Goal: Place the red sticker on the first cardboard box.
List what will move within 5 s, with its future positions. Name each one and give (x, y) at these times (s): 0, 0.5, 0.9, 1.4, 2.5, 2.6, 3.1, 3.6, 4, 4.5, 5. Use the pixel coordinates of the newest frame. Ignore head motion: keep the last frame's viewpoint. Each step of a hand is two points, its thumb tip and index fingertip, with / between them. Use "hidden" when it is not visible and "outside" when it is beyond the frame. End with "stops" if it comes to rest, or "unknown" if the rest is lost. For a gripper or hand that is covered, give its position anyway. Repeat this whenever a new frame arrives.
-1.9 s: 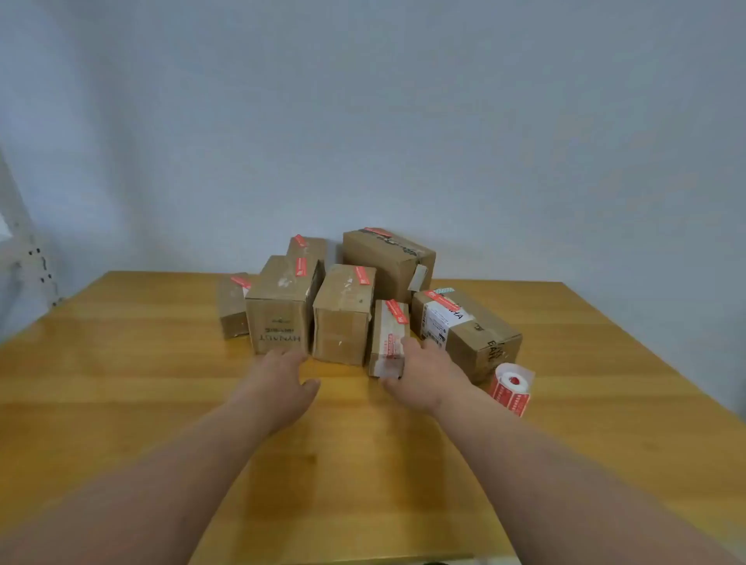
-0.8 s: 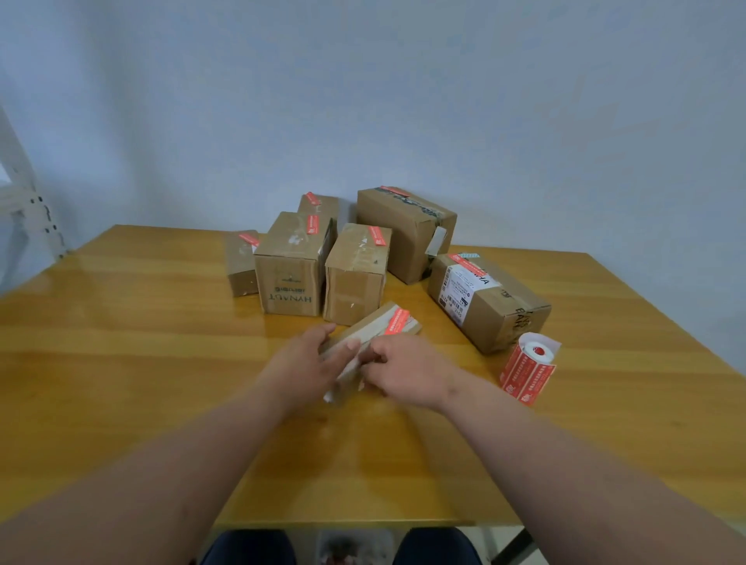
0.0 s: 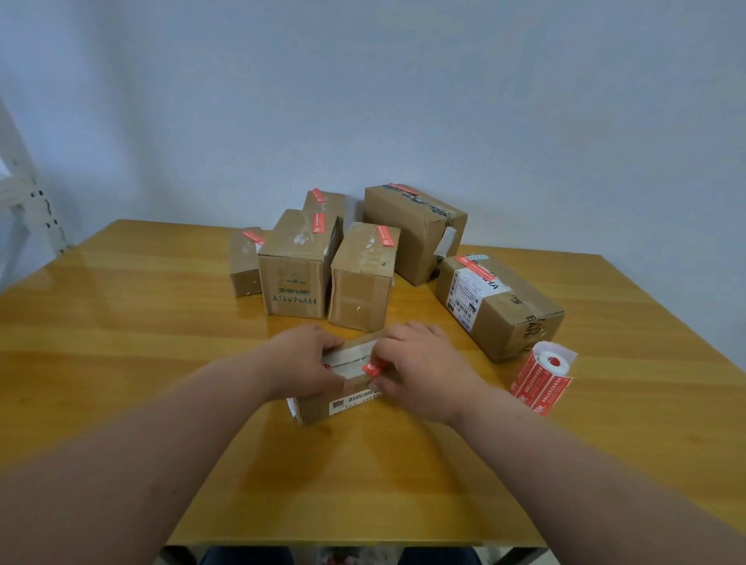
red sticker: (374, 367) (369, 366) (380, 337) (418, 297) (368, 326) (368, 328) (359, 339) (360, 351) (362, 354) (359, 357) (364, 364)
left hand: (350, 378)/(348, 344) (352, 378)/(347, 335) (354, 380)/(344, 332) (355, 380)/(346, 333) (351, 332)/(349, 348) (350, 333)/(348, 348) (338, 338)/(325, 354) (340, 345)/(329, 355) (343, 346)/(331, 352) (336, 359)/(325, 349) (356, 363)/(332, 359)
right hand: (365, 371)/(368, 359) (368, 361)/(370, 366) (386, 327)/(389, 339) (437, 282)/(425, 291) (369, 320)/(388, 322) (378, 314)/(397, 310) (383, 321)/(392, 336) (378, 336)/(384, 345) (378, 341)/(383, 348) (388, 341)/(386, 337) (352, 360)/(378, 328)

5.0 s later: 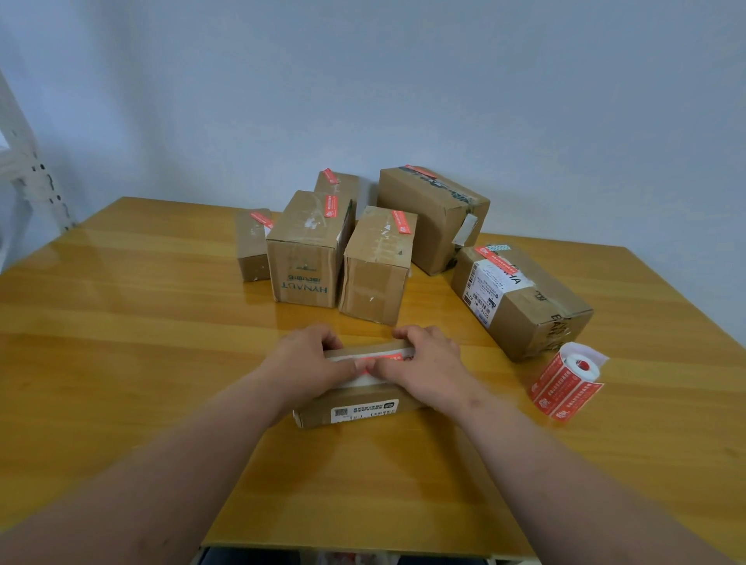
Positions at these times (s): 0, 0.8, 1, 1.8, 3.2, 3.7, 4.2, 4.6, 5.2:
narrow cardboard box with white tape: (359, 387) (361, 389) (361, 389) (360, 389) (363, 391) (371, 370) (366, 379) (364, 384) (365, 385)
red sticker: hidden hidden hidden hidden hidden (412, 396) (408, 387) (399, 365) (398, 365)
left hand: (370, 360)/(344, 354) (356, 354)/(348, 353) (349, 353)/(347, 352) (354, 364)/(347, 353) (352, 366)/(347, 356) (340, 335)/(332, 349) (326, 312)/(308, 334) (359, 362)/(349, 339) (362, 364)/(359, 336)
right hand: (365, 355)/(393, 321) (377, 347)/(381, 348) (389, 351)/(377, 340) (379, 367)/(378, 346) (393, 358)/(380, 340) (408, 333)/(406, 368) (409, 336)/(408, 364) (427, 347)/(424, 366) (422, 342)/(430, 357)

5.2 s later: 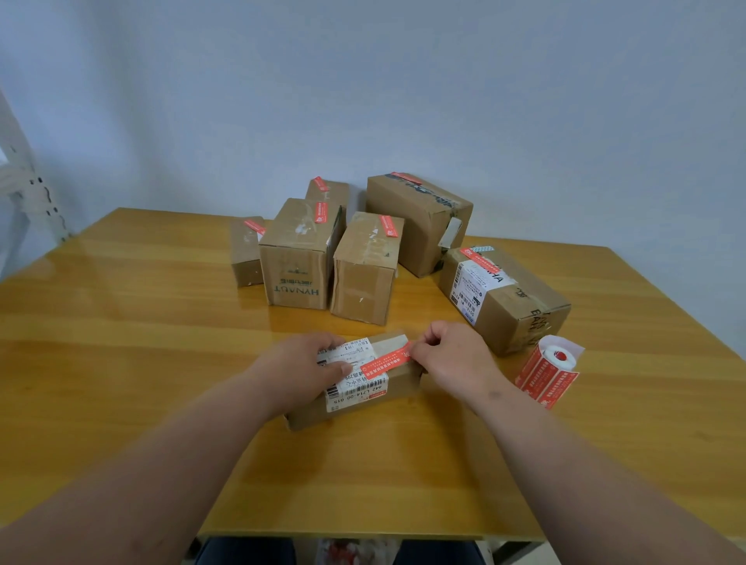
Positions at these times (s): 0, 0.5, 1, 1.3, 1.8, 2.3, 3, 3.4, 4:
red sticker: (386, 361) (387, 340) (356, 340) (352, 350) (352, 358) (353, 359) (356, 361) (350, 365) (349, 366)
left hand: (352, 361)/(349, 335) (351, 361)/(348, 336) (341, 307)/(331, 351) (341, 350)/(328, 366) (336, 358)/(325, 367) (336, 358)/(322, 367) (353, 360)/(333, 350) (342, 354)/(332, 350) (333, 356)/(333, 353)
right hand: (409, 338)/(416, 352) (411, 315)/(413, 329) (381, 318)/(387, 333) (369, 325)/(373, 344) (372, 339)/(377, 349) (373, 339)/(380, 349) (348, 356)/(378, 328) (355, 343)/(376, 333) (367, 342)/(374, 336)

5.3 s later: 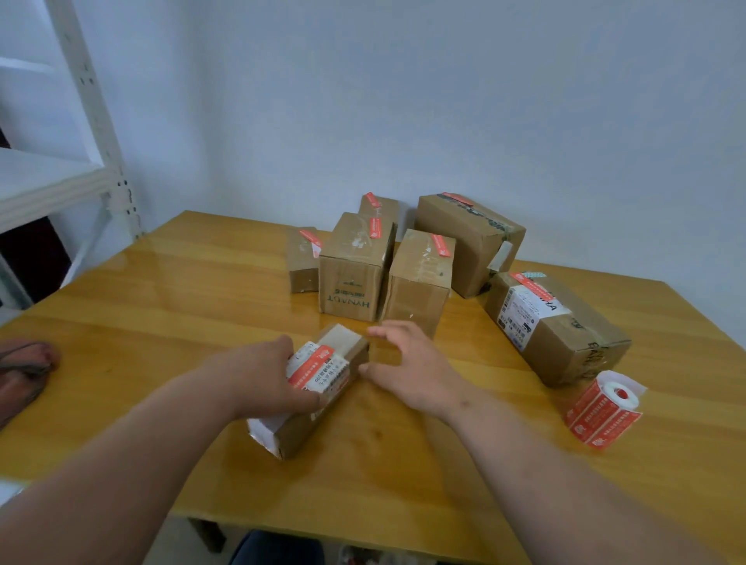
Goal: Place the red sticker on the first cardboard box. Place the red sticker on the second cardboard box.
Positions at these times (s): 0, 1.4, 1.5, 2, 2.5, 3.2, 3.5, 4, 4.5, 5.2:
narrow cardboard box with white tape: (310, 389) (243, 295) (242, 295) (259, 316) stops
small brown cardboard box: (303, 260) (286, 265) (279, 268) (334, 359) (372, 382) (388, 385) (386, 384) (389, 381) (382, 392) (382, 392)
red sticker: (310, 366) (244, 280) (242, 281) (256, 302) stops
red sticker: (310, 238) (292, 245) (286, 250) (332, 328) (346, 350) (360, 361) (361, 356) (376, 334) (379, 354) (386, 369)
left hand: (325, 399)/(291, 363) (224, 278)/(221, 255) (228, 284)/(227, 263) (231, 317)/(235, 287) (351, 387)/(344, 325) (376, 403)/(360, 323) (375, 403)/(356, 326) (381, 396)/(353, 324) (360, 345)/(350, 358) (370, 354)/(361, 362)
right hand: (355, 363)/(365, 323) (275, 288)/(270, 271) (274, 293)/(270, 278) (366, 398)/(350, 351) (367, 340)/(382, 357) (375, 344)/(378, 351) (377, 329)/(380, 343) (401, 314)/(401, 327) (393, 332)/(390, 345) (413, 354)/(417, 367)

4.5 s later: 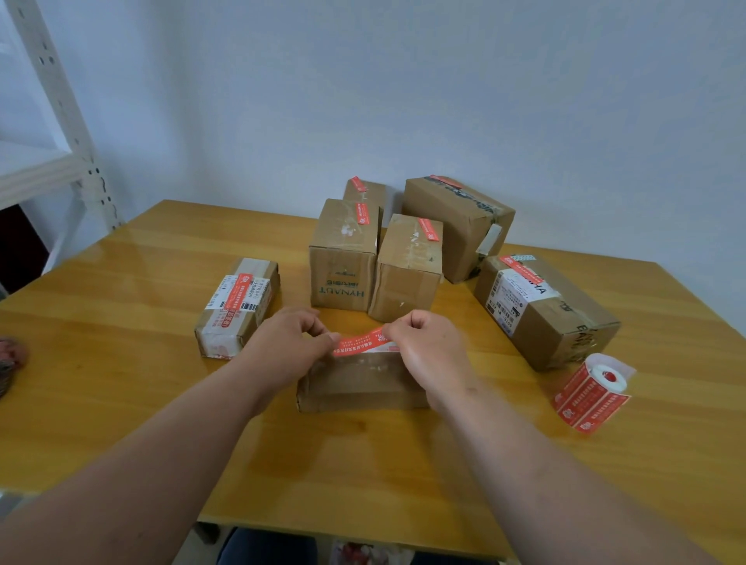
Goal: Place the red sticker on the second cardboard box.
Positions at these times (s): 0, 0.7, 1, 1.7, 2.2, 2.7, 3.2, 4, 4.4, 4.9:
small brown cardboard box: (361, 377) (361, 377) (361, 377) (367, 385) (370, 385) (373, 384) (372, 385) (373, 386) (373, 384) (386, 378)
red sticker: (359, 343) (367, 358) (369, 361) (371, 366) (372, 366) (376, 366) (373, 364) (370, 367) (375, 363) hidden
left hand: (342, 334)/(332, 348) (353, 343)/(344, 352) (352, 347)/(346, 356) (356, 350)/(348, 360) (348, 355)/(339, 341) (358, 361)/(347, 333) (351, 345)/(346, 335) (354, 370)/(348, 336) (335, 361)/(324, 357) (327, 357)/(322, 332)
right hand: (376, 320)/(373, 333) (397, 342)/(401, 355) (397, 343)/(403, 355) (394, 347)/(401, 356) (397, 355)/(406, 336) (395, 364)/(395, 344) (394, 340)/(395, 347) (386, 353)/(392, 344) (411, 349)/(423, 357) (443, 344)/(446, 335)

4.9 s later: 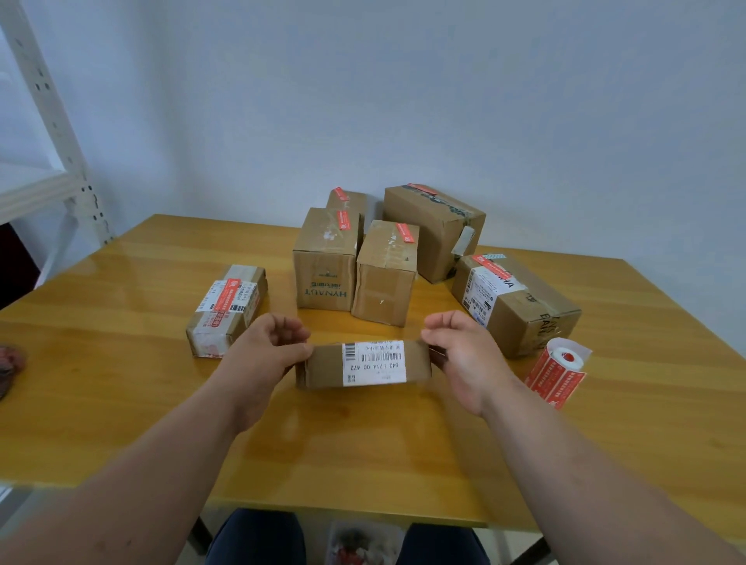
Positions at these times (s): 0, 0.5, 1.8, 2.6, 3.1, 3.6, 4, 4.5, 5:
small brown cardboard box: (364, 363) (370, 382) (374, 357) (369, 364) stops
left hand: (311, 349)/(305, 326) (335, 401)/(321, 335) (359, 387)/(342, 327) (353, 393)/(338, 334) (353, 395)/(336, 342) stops
right hand: (417, 333)/(420, 326) (413, 352)/(409, 340) (388, 343)/(389, 338) (378, 342)/(383, 340) (381, 341)/(385, 350) (376, 339)/(382, 350) (378, 347)/(386, 335) (372, 338)/(380, 345) (374, 343)/(381, 353)

